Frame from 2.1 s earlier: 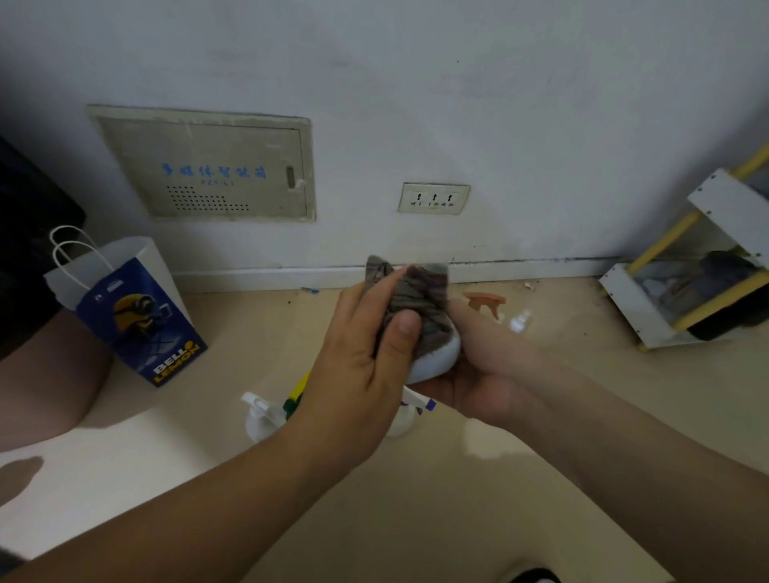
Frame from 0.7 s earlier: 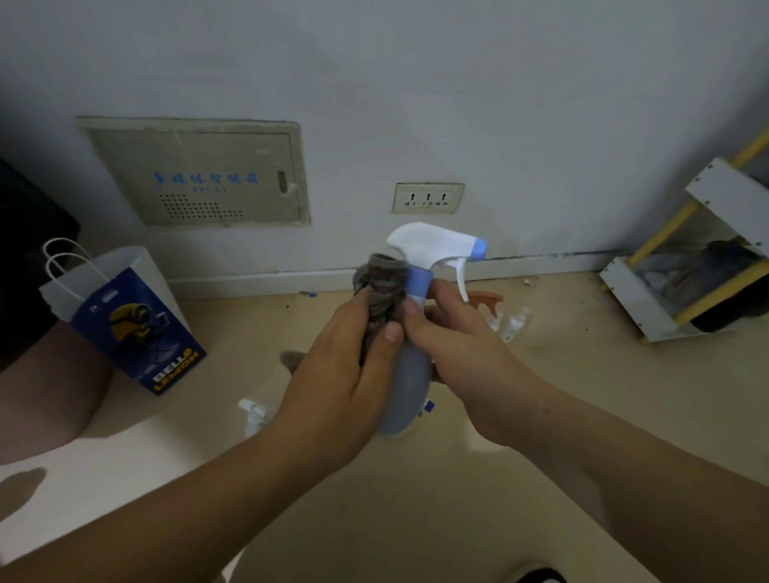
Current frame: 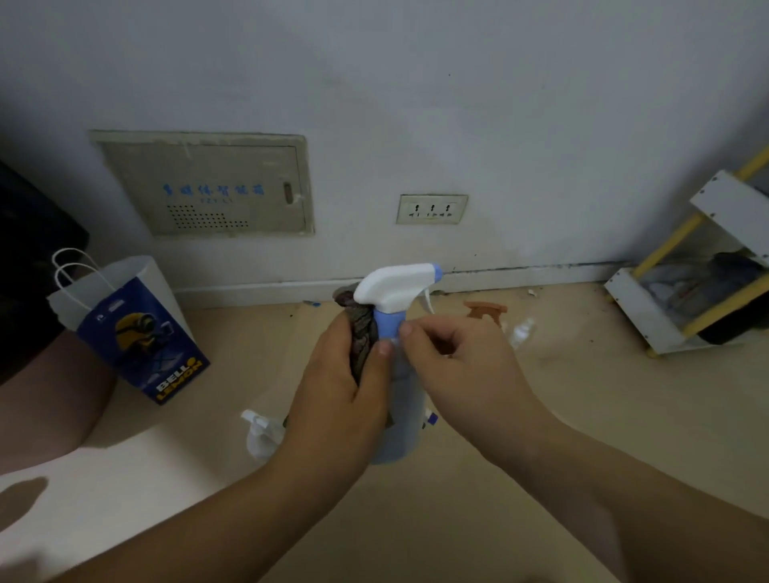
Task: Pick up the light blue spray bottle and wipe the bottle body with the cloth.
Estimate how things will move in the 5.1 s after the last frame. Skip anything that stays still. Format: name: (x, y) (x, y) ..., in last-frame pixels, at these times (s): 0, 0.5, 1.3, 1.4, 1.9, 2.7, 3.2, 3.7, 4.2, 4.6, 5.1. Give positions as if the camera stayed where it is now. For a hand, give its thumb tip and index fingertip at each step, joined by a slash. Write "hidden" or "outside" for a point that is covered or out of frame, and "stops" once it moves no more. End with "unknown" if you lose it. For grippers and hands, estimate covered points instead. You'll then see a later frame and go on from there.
light blue spray bottle: (398, 379) (415, 378) (450, 403) (457, 402) (458, 403) (447, 390) (447, 396) (431, 419) (444, 431) (438, 394) (438, 407)
gray-brown striped cloth: (359, 331) (389, 334) (394, 418) (402, 414) (423, 381) (397, 388) (397, 408) (409, 357) (410, 382) (389, 362) (413, 279)
left hand: (384, 337)/(387, 310) (402, 355)/(414, 351) (409, 356)/(435, 379) (416, 357)/(444, 383) (426, 337)/(457, 346) (403, 344)/(427, 353) (409, 358)/(428, 378) (461, 369)/(458, 351) (454, 397)/(470, 374) (405, 344)/(420, 338) (432, 317)/(443, 291)
right hand: (402, 326)/(396, 358) (407, 322)/(402, 308) (473, 319)/(453, 310) (477, 317)/(457, 306) (470, 313)/(463, 318) (470, 309)/(484, 321) (463, 314)/(479, 325) (427, 358)/(449, 340) (459, 338)/(427, 328) (459, 323)/(443, 322) (452, 318)/(440, 318)

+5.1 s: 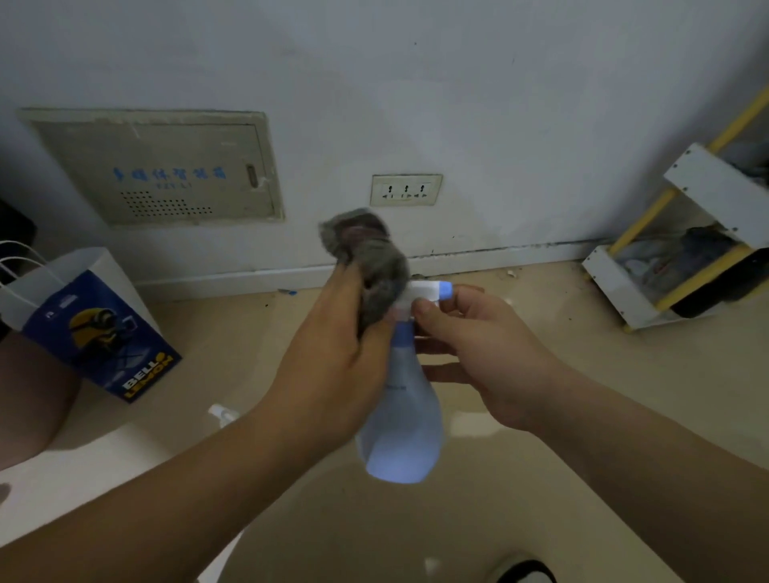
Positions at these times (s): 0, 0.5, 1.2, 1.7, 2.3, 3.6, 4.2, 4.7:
light blue spray bottle: (404, 394) (435, 389) (426, 407) (383, 385) (393, 374) (427, 349) (414, 348) (400, 326)
gray-brown striped cloth: (371, 261) (398, 371) (425, 349) (357, 309) (339, 326) (390, 352) (382, 315) (322, 357)
left hand: (392, 301)/(404, 273) (392, 364)/(394, 394) (418, 388)/(451, 375) (390, 349)/(410, 309) (358, 319)/(365, 326) (380, 383)/(381, 385) (394, 340)/(406, 334) (320, 317)/(332, 328)
right hand: (417, 301)/(406, 302) (455, 295)/(439, 293) (452, 301)/(436, 305) (422, 291)/(398, 287) (424, 294)/(398, 295) (427, 319)/(416, 350) (423, 311)/(411, 335) (470, 282)/(463, 321)

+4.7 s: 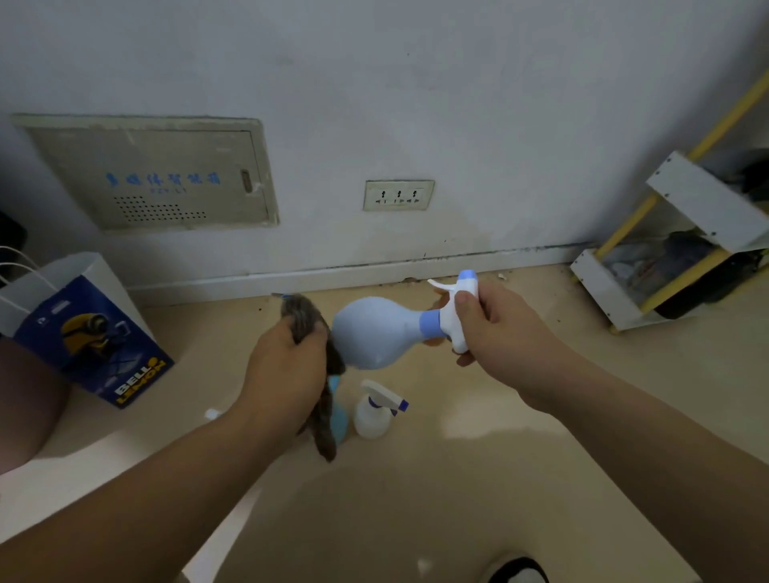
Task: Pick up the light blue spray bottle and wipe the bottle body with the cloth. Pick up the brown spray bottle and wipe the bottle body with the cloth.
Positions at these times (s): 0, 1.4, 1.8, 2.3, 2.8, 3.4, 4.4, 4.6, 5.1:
light blue spray bottle: (394, 329) (415, 396) (417, 398) (417, 398) (417, 398) (417, 398) hidden hidden hidden
brown translucent spray bottle: (444, 298) (444, 298) (444, 298) (441, 300) (439, 280) hidden hidden hidden (425, 374)
gray-brown striped cloth: (320, 361) (392, 336) (408, 313) (404, 313) (392, 306) (384, 276) (351, 335) (353, 356) (326, 321)
left hand: (317, 321)/(329, 332) (392, 343)/(405, 343) (408, 321)/(414, 325) (403, 320)/(408, 324) (391, 311)/(403, 315) (447, 316)/(433, 286) (404, 324)/(409, 316) (349, 302)/(380, 310) (315, 269)/(336, 274)
right hand: (463, 287)/(456, 324) (422, 361)/(434, 374) (448, 295)/(458, 279) (450, 302)/(456, 300) (446, 285)/(446, 281) (420, 264)/(420, 253) (388, 308)/(379, 306) (404, 289)/(393, 294) (382, 312)/(377, 313)

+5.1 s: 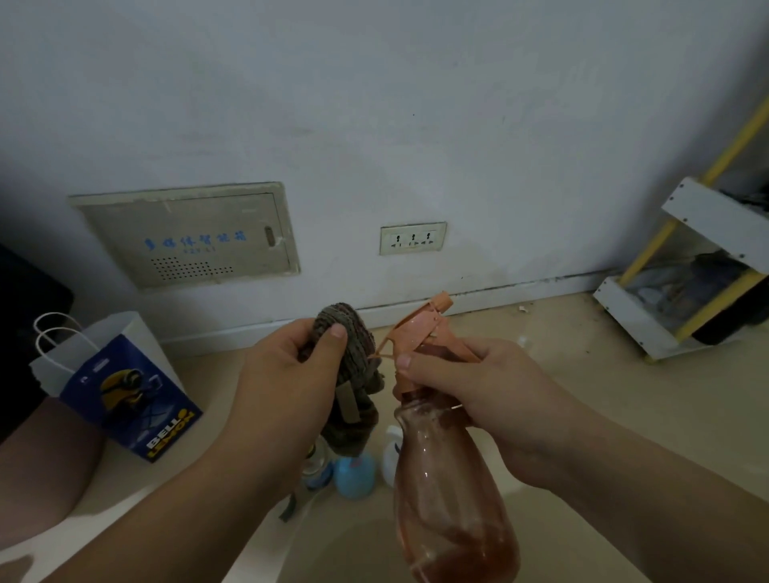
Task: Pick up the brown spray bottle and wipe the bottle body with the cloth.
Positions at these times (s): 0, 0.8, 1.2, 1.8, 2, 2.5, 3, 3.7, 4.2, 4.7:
brown translucent spray bottle: (445, 463) (442, 478) (425, 481) (425, 490) (423, 488) (423, 504) (412, 483) (434, 492) (430, 498) (433, 507)
gray-brown striped cloth: (348, 375) (387, 335) (391, 326) (368, 368) (389, 327) (371, 320) (344, 357) (395, 364) (360, 363) (386, 349)
left hand: (336, 325)/(356, 328) (411, 349)/(403, 316) (406, 329)/(377, 364) (367, 305)/(379, 338) (401, 342)/(390, 327) (376, 325)/(390, 341) (322, 283)/(336, 337) (396, 339)/(413, 311) (343, 302)/(370, 319) (410, 357)/(411, 340)
right hand: (403, 365)/(398, 365) (397, 390)/(388, 386) (396, 408)/(382, 399) (375, 399)/(375, 413) (382, 410)/(385, 415) (377, 423)/(378, 425) (376, 404)/(371, 407) (392, 422)/(385, 407) (385, 416)/(381, 420) (389, 418)/(382, 421)

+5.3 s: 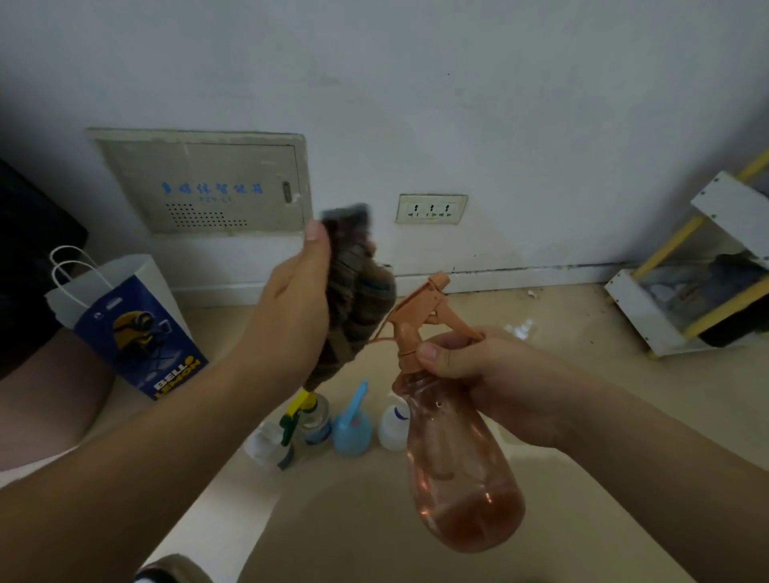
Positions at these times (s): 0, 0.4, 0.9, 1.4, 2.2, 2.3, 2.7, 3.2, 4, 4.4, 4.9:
brown translucent spray bottle: (453, 435) (434, 451) (466, 408) (455, 451) (454, 461) (456, 452) (456, 447) (468, 415) (470, 404) (443, 426) (438, 392)
gray-brown striped cloth: (352, 292) (419, 300) (331, 347) (418, 317) (424, 321) (416, 313) (422, 321) (384, 308) (356, 312) (401, 290) (394, 316)
left hand: (330, 226)/(382, 265) (413, 277)/(385, 306) (310, 240)/(342, 296) (421, 310)/(393, 332) (415, 285)/(404, 324) (390, 271)/(408, 311) (432, 300)/(436, 322) (346, 223)/(393, 269) (333, 229)/(357, 285) (467, 288)/(427, 307) (414, 283)/(425, 282)
right hand: (415, 365)/(405, 374) (408, 356)/(388, 370) (447, 335)/(425, 343) (407, 369)/(403, 379) (397, 399)/(394, 394) (395, 395)/(391, 393) (410, 374)/(400, 373) (434, 343)/(421, 350) (436, 329)/(429, 342) (416, 336)/(411, 324) (420, 341)/(417, 342)

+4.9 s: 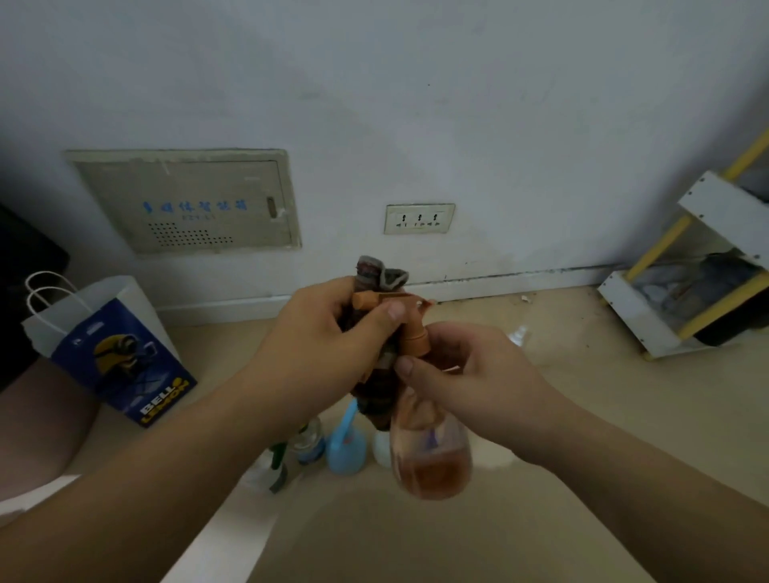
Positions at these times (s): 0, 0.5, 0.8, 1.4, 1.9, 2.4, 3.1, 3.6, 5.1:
brown translucent spray bottle: (424, 415) (434, 407) (431, 389) (425, 423) (430, 424) (459, 372) (466, 367) (442, 396) (427, 393)
gray-brown striped cloth: (376, 337) (381, 371) (356, 387) (376, 304) (389, 315) (404, 345) (362, 352) (432, 359) (421, 359)
left hand: (395, 302)/(407, 300) (393, 294)/(415, 294) (400, 293)/(399, 350) (386, 306)/(367, 301) (397, 311)/(397, 337) (372, 333)/(408, 320) (353, 315)/(378, 307) (438, 361)/(430, 327) (456, 372)/(455, 361)
right hand: (404, 361)/(402, 362) (413, 348)/(401, 332) (425, 332)/(419, 328) (404, 345)/(402, 338) (412, 352)/(404, 347) (468, 290)/(467, 309) (470, 280)/(474, 304) (444, 301)/(431, 320) (431, 298)/(416, 306)

